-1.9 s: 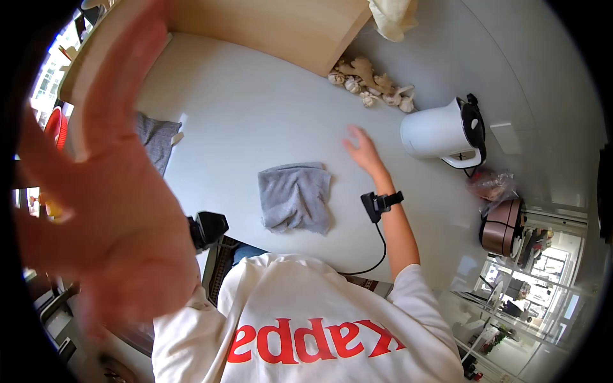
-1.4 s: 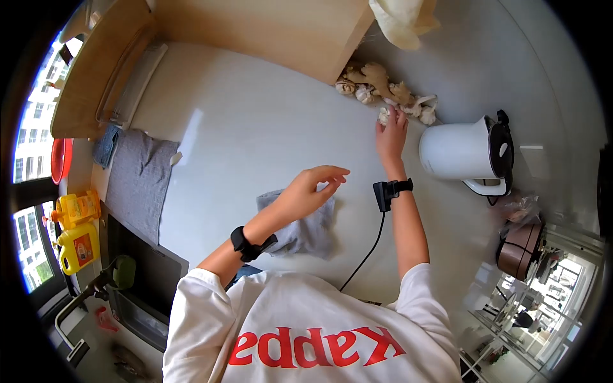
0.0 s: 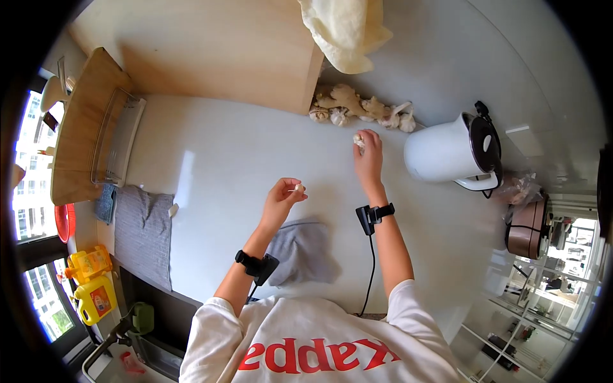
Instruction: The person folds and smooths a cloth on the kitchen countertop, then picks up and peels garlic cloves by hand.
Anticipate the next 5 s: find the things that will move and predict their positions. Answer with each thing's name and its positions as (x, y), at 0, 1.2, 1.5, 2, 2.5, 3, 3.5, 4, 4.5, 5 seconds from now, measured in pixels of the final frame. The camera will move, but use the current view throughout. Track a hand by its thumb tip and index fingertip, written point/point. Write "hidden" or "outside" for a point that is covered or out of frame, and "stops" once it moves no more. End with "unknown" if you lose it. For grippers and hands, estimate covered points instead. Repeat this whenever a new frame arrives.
partial garlic bulb: (359, 140) (347, 171) stops
garlic clove: (299, 188) (250, 292) (243, 294) (252, 307) (248, 306) (243, 306) (243, 305) (251, 300) stops
left hand: (300, 186)/(301, 184) (247, 285)/(249, 292) (239, 289)/(242, 291) (252, 311)/(247, 306) (240, 304)/(253, 303) (242, 312)/(245, 302) (248, 307)/(244, 290) (247, 304)/(248, 295) (249, 302)/(255, 285) (250, 304)/(256, 284)
right hand: (356, 146)/(360, 132) (258, 297)/(257, 297) (251, 299)/(252, 299) (257, 310)/(262, 310) (256, 314)/(255, 313) (257, 308)/(258, 305) (254, 313)/(251, 308) (257, 305)/(258, 302) (256, 304)/(257, 303) (256, 301)/(256, 298)

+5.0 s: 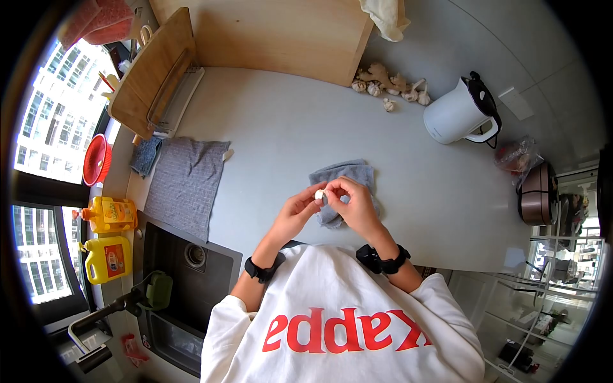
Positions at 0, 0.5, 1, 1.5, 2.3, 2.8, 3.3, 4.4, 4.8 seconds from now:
garlic clove: (320, 194) (319, 193) (323, 197) (324, 199) (324, 197) (322, 197) (319, 201) (276, 199) (273, 289)
left hand: (320, 202)/(327, 182) (316, 199)/(321, 180) (318, 201)/(324, 193) (319, 202)/(325, 194) (321, 199)/(324, 192) (319, 198)/(320, 196) (317, 200)/(316, 199) (274, 202)/(276, 194) (274, 293)/(270, 285)
right hand: (329, 192)/(328, 191) (328, 193)/(327, 190) (331, 199)/(329, 197) (331, 199)/(331, 201) (332, 198)/(332, 202) (332, 199)/(332, 200) (334, 193)/(335, 193) (326, 197)/(321, 193) (309, 217)/(306, 219)

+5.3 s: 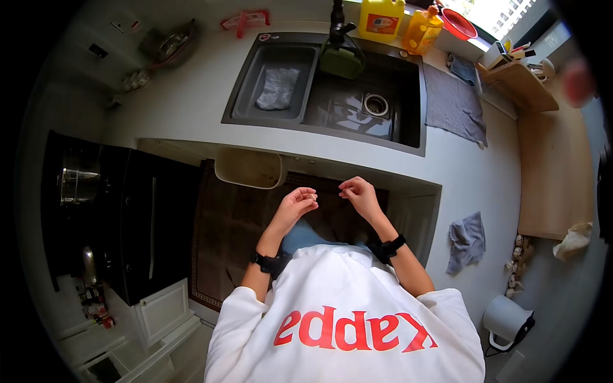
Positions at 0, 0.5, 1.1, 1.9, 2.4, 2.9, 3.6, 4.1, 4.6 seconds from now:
garlic clove: (314, 197) (222, 163) (218, 147) (215, 148) (213, 148) (214, 151) (212, 151) (205, 145) (228, 147)
left hand: (311, 199)/(315, 192) (220, 163)/(223, 158) (215, 151)/(216, 137) (213, 151)/(217, 141) (211, 152)/(213, 143) (210, 160)/(211, 151) (210, 154)/(209, 148) (202, 148)/(205, 143) (224, 147)/(228, 145)
right hand: (343, 188)/(342, 188) (263, 165)/(263, 167) (225, 148)/(228, 141) (219, 150)/(216, 147) (217, 151)/(216, 146) (217, 157)/(218, 154) (215, 152)/(217, 151) (226, 150)/(228, 151) (242, 152)/(245, 149)

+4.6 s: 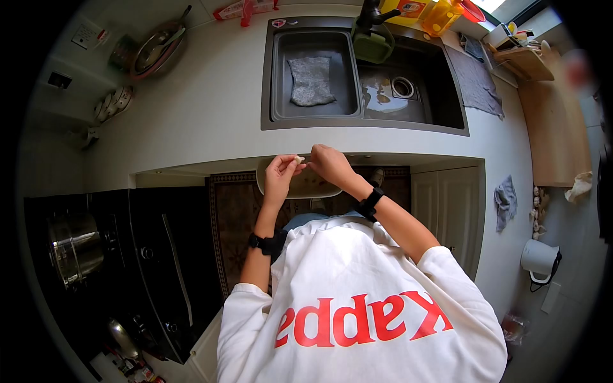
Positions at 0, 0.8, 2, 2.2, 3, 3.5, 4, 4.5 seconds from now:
garlic clove: (299, 160) (297, 158) (318, 170) (322, 170) (325, 173) (315, 165) (305, 161) (310, 162)
left hand: (294, 161)/(297, 158) (295, 160)/(297, 154) (319, 177)/(320, 163) (320, 178)/(322, 164) (323, 180)/(324, 167) (311, 168)/(313, 156) (301, 164)/(304, 152) (310, 168)/(308, 156)
right hand: (313, 162)/(315, 158) (315, 164)/(310, 159) (327, 174)/(327, 170) (330, 175)/(333, 170) (332, 180)/(340, 174) (335, 180)/(341, 174) (325, 161)/(326, 158) (320, 167)/(318, 160)

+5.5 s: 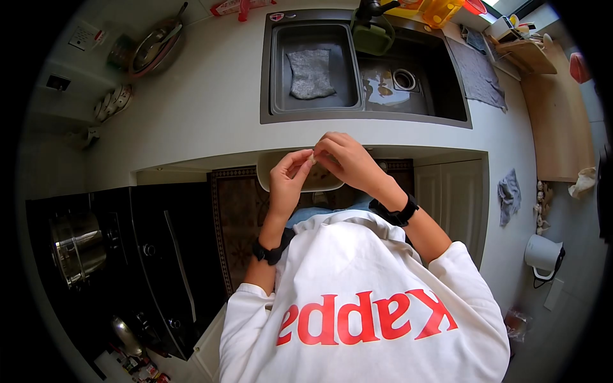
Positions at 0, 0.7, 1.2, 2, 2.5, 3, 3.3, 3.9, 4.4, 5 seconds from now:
garlic clove: (312, 155) (308, 156) (296, 151) (297, 153) (310, 158) (315, 157) (321, 159) (328, 164) (331, 163) (305, 154)
left hand: (311, 162)/(311, 150) (310, 161)/(309, 149) (293, 154)/(294, 144) (295, 158)/(292, 146) (311, 163)/(311, 150) (313, 164)/(312, 154) (317, 166)/(319, 156) (325, 170)/(327, 160) (328, 169)/(330, 157) (298, 157)/(303, 148)
right hand: (321, 160)/(322, 153) (317, 161)/(318, 156) (323, 161)/(322, 156) (310, 155)/(310, 152) (315, 153)/(315, 153) (318, 158)/(318, 160) (324, 161)/(325, 161) (330, 166)/(335, 168) (334, 164)/(339, 167) (325, 162)/(325, 160)

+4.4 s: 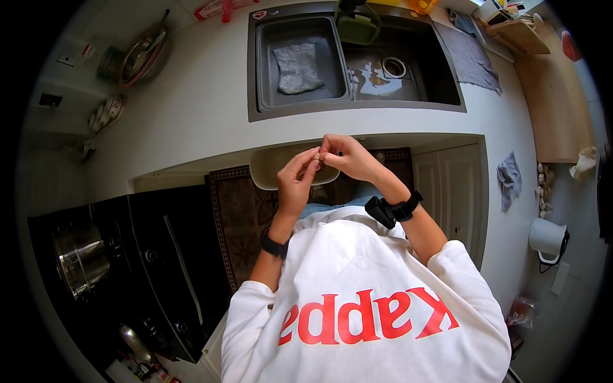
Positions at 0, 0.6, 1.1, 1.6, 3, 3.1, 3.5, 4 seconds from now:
garlic clove: (318, 156) (292, 149) (288, 148) (289, 147) (251, 163) (253, 161) (282, 152) (287, 154)
left hand: (315, 162)/(317, 149) (285, 152)/(290, 142) (283, 152)/(287, 144) (286, 151)/(288, 146) (249, 167)/(250, 163) (251, 166)/(252, 163) (277, 156)/(279, 151) (283, 158)/(285, 154)
right hand: (321, 156)/(326, 160) (314, 155)/(315, 153) (302, 146)/(302, 140) (299, 153)/(295, 145) (295, 176)/(278, 155) (302, 174)/(284, 158) (295, 162)/(288, 148) (296, 160)/(296, 156)

